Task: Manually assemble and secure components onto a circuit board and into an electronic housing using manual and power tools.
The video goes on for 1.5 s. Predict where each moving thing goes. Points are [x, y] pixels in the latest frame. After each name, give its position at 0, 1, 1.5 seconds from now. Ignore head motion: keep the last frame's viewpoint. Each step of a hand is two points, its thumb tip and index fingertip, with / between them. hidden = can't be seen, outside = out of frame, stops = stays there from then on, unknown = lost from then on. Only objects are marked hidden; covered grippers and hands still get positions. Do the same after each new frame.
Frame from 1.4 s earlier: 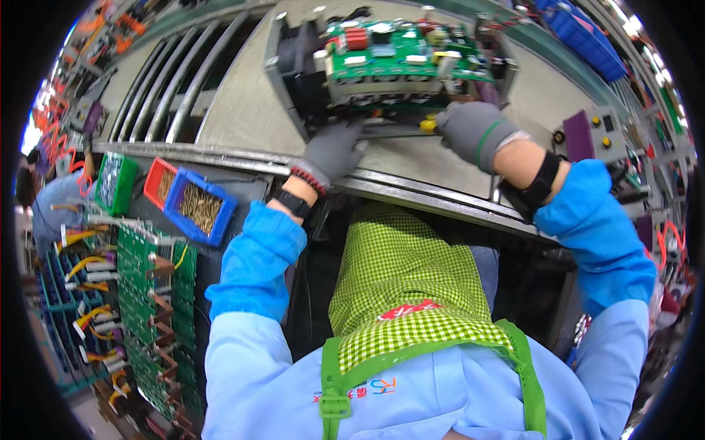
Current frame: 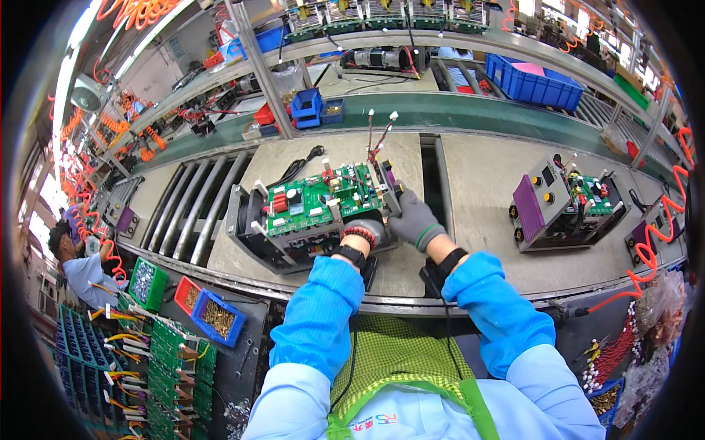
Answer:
electronic housing with green circuit board: [317, 216] [321, 194] [321, 194]
black cable with white connector: hidden [358, 194] [393, 170]
left hand: [376, 225]/[374, 223] [307, 175]/[304, 164] [373, 188]/[367, 185]
right hand: [385, 213]/[399, 186] [376, 199]/[370, 194] [405, 163]/[407, 161]

